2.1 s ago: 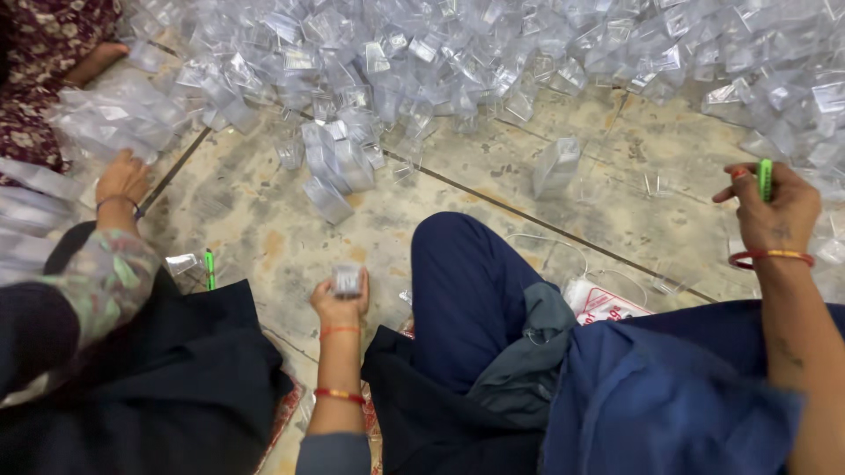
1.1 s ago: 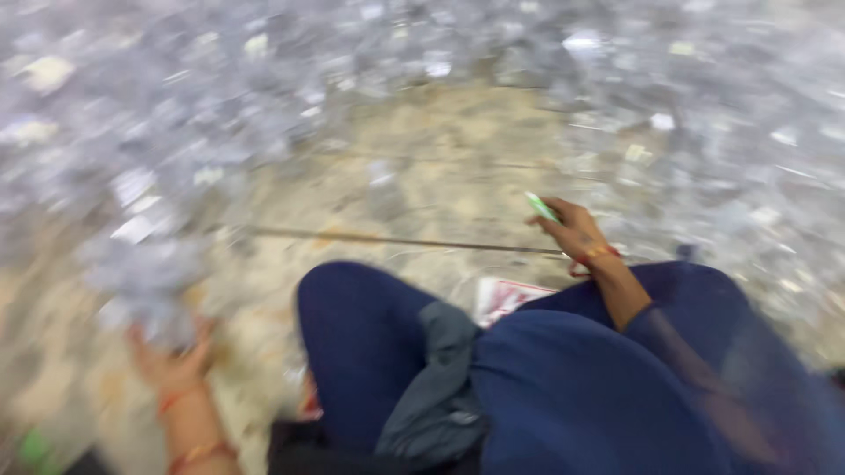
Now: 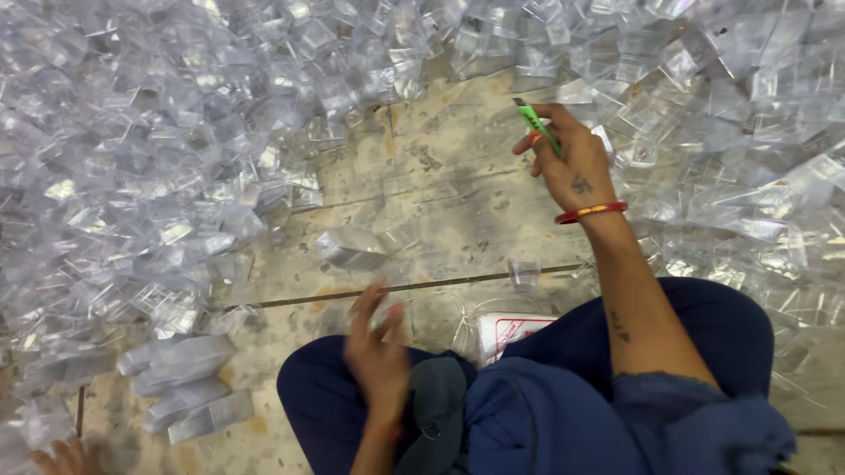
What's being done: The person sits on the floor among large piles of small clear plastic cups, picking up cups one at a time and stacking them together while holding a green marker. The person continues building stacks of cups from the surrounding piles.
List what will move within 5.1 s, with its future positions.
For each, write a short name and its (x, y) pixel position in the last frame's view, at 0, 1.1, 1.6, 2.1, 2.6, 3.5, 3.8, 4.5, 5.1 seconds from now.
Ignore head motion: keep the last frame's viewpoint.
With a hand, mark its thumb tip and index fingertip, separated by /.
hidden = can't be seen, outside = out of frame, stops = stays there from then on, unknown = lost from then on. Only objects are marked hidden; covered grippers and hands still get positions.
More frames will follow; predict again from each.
green utility knife: (539, 127) (510, 175) (567, 124) (508, 177) (585, 115) (498, 148) (466, 180) (472, 215) (474, 222)
clear plastic cup: hidden (476, 217) (479, 202) (455, 226) (331, 246) hidden hidden hidden hidden
clear plastic cup: hidden hidden hidden hidden hidden (471, 244) (441, 232) (407, 222) (409, 217)
left hand: (397, 314)/(381, 293) (501, 248)/(434, 194) (491, 204)/(466, 172) (481, 234)/(440, 191) (352, 262)/(330, 226) (483, 283)/(461, 227) (454, 258)/(436, 213) (432, 259)/(412, 196) (431, 248)/(408, 191)
right hand: (534, 135)/(529, 113) (497, 197)/(492, 194) (542, 124)/(536, 117) (495, 198)/(489, 187) (556, 118)/(552, 108) (500, 152)/(493, 159) (473, 183)/(467, 191) (452, 258)/(482, 230) (447, 243)/(487, 235)

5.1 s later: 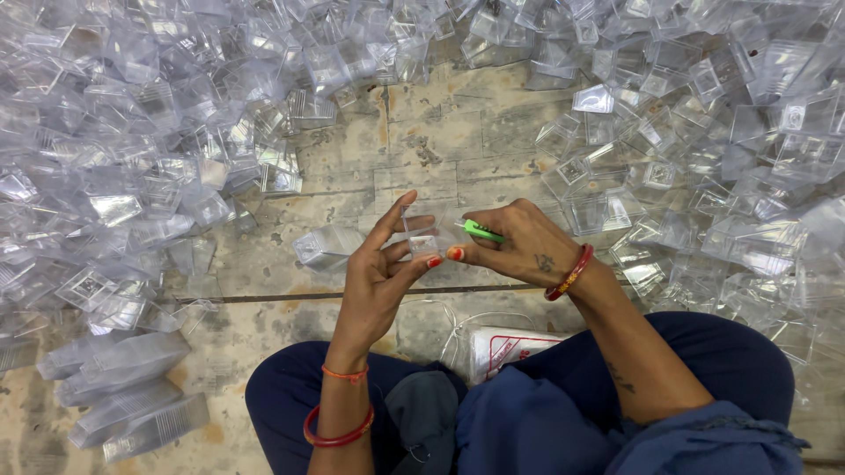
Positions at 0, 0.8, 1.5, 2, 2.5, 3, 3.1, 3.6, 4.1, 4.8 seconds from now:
green utility knife: (481, 232) (471, 217) (493, 197) (507, 184) (515, 178) (522, 170) (515, 169) (530, 173) (571, 130) (515, 192)
clear plastic cup: (425, 234) (437, 218) (426, 235) stops
clear plastic cup: hidden hidden (539, 251) (446, 231) (409, 243) hidden hidden hidden hidden hidden
short stack of clear cups: hidden hidden hidden hidden hidden hidden hidden hidden (490, 195) (419, 260)
left hand: (433, 259)/(411, 192) (444, 242)/(431, 202) (551, 257)/(540, 248) (455, 254)/(422, 206) (414, 261)/(402, 219) (443, 237)/(443, 231) (449, 254)/(450, 215) (555, 170)/(552, 136) (471, 198)/(469, 197) (431, 270)/(419, 233)
right hand: (452, 254)/(492, 246) (450, 227)/(471, 225) (584, 109)/(554, 150) (491, 182)/(495, 206) (495, 189)/(514, 192) (501, 177)/(516, 173) (492, 176)/(508, 168) (502, 168)/(509, 147) (548, 130)/(576, 107) (497, 207)/(490, 203)

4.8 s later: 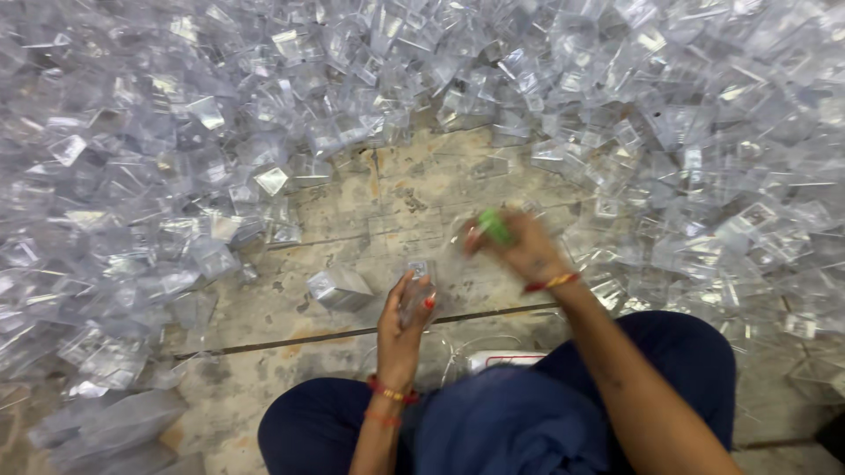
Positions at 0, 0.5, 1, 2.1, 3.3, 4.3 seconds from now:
green utility knife: (494, 228) (544, 155) (473, 269) (491, 219) (483, 225) (476, 211)
short stack of clear cups: (416, 293) (419, 338) (423, 317) (413, 286) (423, 288) hidden
left hand: (428, 300)/(414, 269) (394, 330)/(410, 308) (399, 314)/(412, 289) (439, 292)/(410, 261) (444, 298)/(409, 271) (462, 288)/(447, 229)
right hand: (479, 241)/(473, 239) (511, 170)/(512, 169) (447, 283)/(445, 283) (466, 230)/(463, 223) (459, 239)/(454, 236) (458, 215)/(457, 190)

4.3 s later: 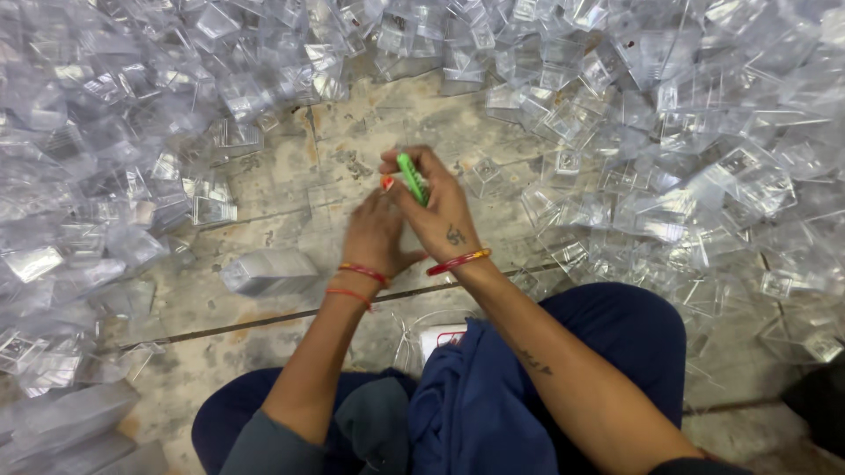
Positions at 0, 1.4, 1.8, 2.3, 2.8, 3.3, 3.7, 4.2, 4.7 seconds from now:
green utility knife: (412, 178) (444, 247) (445, 231) (601, 100) (431, 265) (521, 183) (445, 238) (466, 168) (523, 73)
short stack of clear cups: hidden (417, 277) (439, 312) (407, 301) (395, 292) (382, 277) (372, 265) (360, 249) (360, 249)
left hand: (421, 257)/(399, 194) (417, 287)/(416, 268) (421, 296)/(434, 268) (383, 297)/(404, 268) (384, 281)/(390, 258) (407, 262)/(392, 241) (406, 251)/(371, 183) (445, 328)/(421, 287) (441, 340)/(429, 313)
right hand: (390, 184)/(387, 155) (438, 261)/(430, 257) (438, 247)/(434, 229) (573, 123)/(589, 111) (413, 278)/(402, 277) (496, 170)/(485, 167) (434, 250)/(426, 227) (475, 177)/(462, 165) (481, 104)/(482, 107)

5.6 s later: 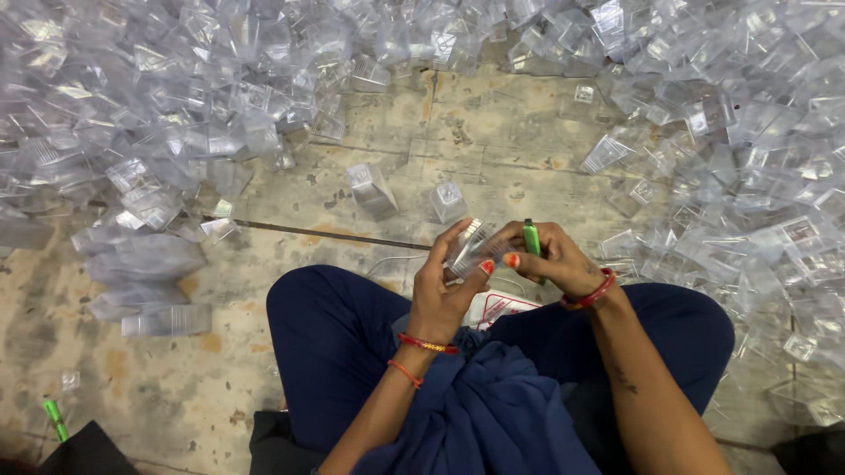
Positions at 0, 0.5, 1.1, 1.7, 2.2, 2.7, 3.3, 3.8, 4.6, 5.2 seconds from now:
green utility knife: (532, 239) (528, 238) (521, 238) (521, 238) (516, 238) (523, 215) (548, 148) (570, 157) (580, 162) (566, 170)
short stack of clear cups: (470, 249) (472, 254) (472, 257) (472, 258) (470, 258) (462, 224) hidden hidden (442, 199) (442, 199)
clear plastic cup: hidden hidden hidden hidden hidden hidden hidden hidden (490, 208) (356, 183)
clear plastic cup: hidden hidden hidden hidden hidden hidden hidden hidden (527, 191) (510, 197)
left hand: (489, 268)/(471, 222) (469, 250)/(464, 226) (465, 249)/(460, 228) (466, 247)/(458, 229) (467, 245)/(458, 229) (478, 225)/(463, 202) (449, 216)/(459, 173) (472, 216)/(473, 152) (514, 229)/(497, 181) (357, 203)/(352, 164)
right hand: (506, 263)/(492, 254) (495, 260)/(483, 250) (493, 261)/(480, 251) (489, 261)/(480, 252) (488, 261)/(477, 252) (501, 213)/(488, 214) (540, 158)/(549, 140) (540, 173)/(546, 170) (544, 173)/(540, 179) (538, 183)/(525, 183)

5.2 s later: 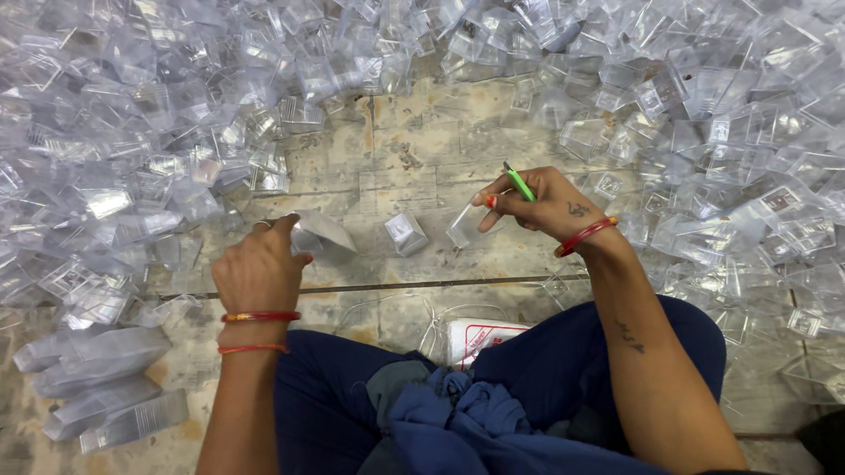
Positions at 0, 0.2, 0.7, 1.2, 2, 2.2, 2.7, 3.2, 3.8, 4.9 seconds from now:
green utility knife: (519, 183) (513, 186) (498, 177) (486, 188) (576, 124) (507, 160) (483, 211) (534, 128) (505, 108) (456, 198)
clear plastic cup: (466, 223) (464, 230) (460, 216) (459, 222) (420, 260) (427, 255) (441, 247) (426, 251) (412, 250) (403, 232)
left hand: (310, 258)/(294, 219) (311, 257)/(292, 222) (344, 236)/(307, 179) (478, 224)/(448, 183) (393, 233)/(420, 224) (400, 228)/(427, 219) (426, 230)/(426, 204) (401, 228)/(417, 218) (400, 246)/(410, 213) (421, 261)/(367, 204)
right hand: (492, 203)/(480, 204) (488, 209)/(475, 208) (467, 195)/(466, 198) (469, 202)/(456, 202) (529, 140)/(529, 140) (506, 198)/(504, 162) (455, 221)/(445, 215) (504, 135)/(501, 131) (474, 127)/(475, 127) (433, 210)/(432, 172)

